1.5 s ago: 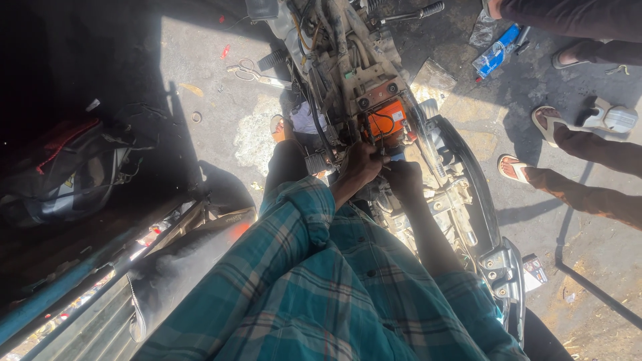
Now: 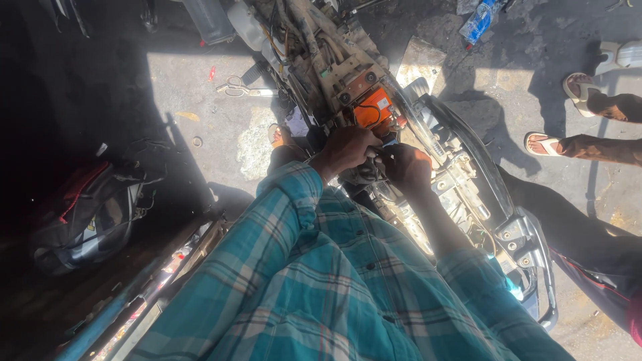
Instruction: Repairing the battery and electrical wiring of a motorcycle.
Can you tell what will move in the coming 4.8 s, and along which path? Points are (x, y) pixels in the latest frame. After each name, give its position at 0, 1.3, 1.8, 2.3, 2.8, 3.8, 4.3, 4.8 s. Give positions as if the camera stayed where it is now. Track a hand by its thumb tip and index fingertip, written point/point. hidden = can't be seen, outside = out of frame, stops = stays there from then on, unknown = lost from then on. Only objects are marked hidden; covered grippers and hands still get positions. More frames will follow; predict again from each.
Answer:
left hand: (373, 151)/(379, 148) (372, 160)/(371, 155) (371, 152)/(379, 149) (373, 151)/(384, 150) (373, 153)/(373, 143) (370, 151)/(369, 152) (376, 152)/(387, 137) (372, 155)/(377, 146)

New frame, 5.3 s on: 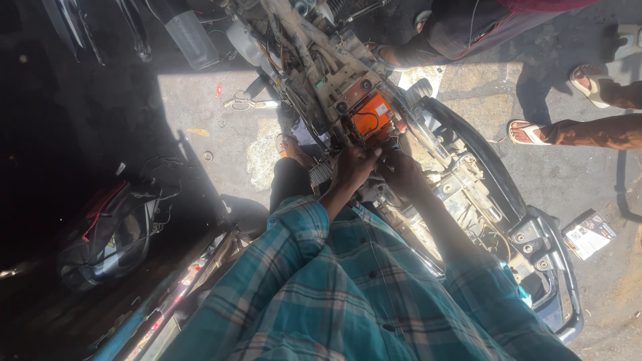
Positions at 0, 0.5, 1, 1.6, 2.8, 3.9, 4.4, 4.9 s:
black wiring lead with connector: (382, 155) (381, 154) (378, 158) (391, 178) stops
left hand: (379, 149)/(373, 164) (379, 146)/(370, 156) (368, 150)/(364, 165) (240, 188)/(232, 200) (167, 211)/(159, 216) (247, 280)/(244, 286) (254, 309)/(254, 317) (259, 314)/(260, 322)
right hand: (378, 164)/(380, 159) (375, 161)/(379, 162) (382, 164)/(391, 164) (469, 234)/(460, 233) (441, 250)/(445, 253) (467, 260)/(478, 262) (448, 253)/(453, 242) (449, 249)/(452, 237)

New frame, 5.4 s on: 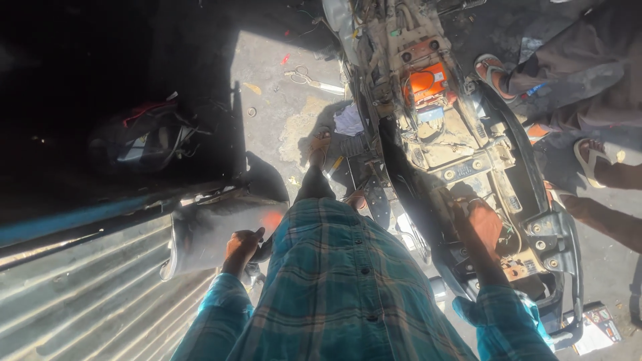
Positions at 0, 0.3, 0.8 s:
left hand: (261, 229)/(260, 240) (260, 242)/(261, 253) (257, 249)/(259, 261)

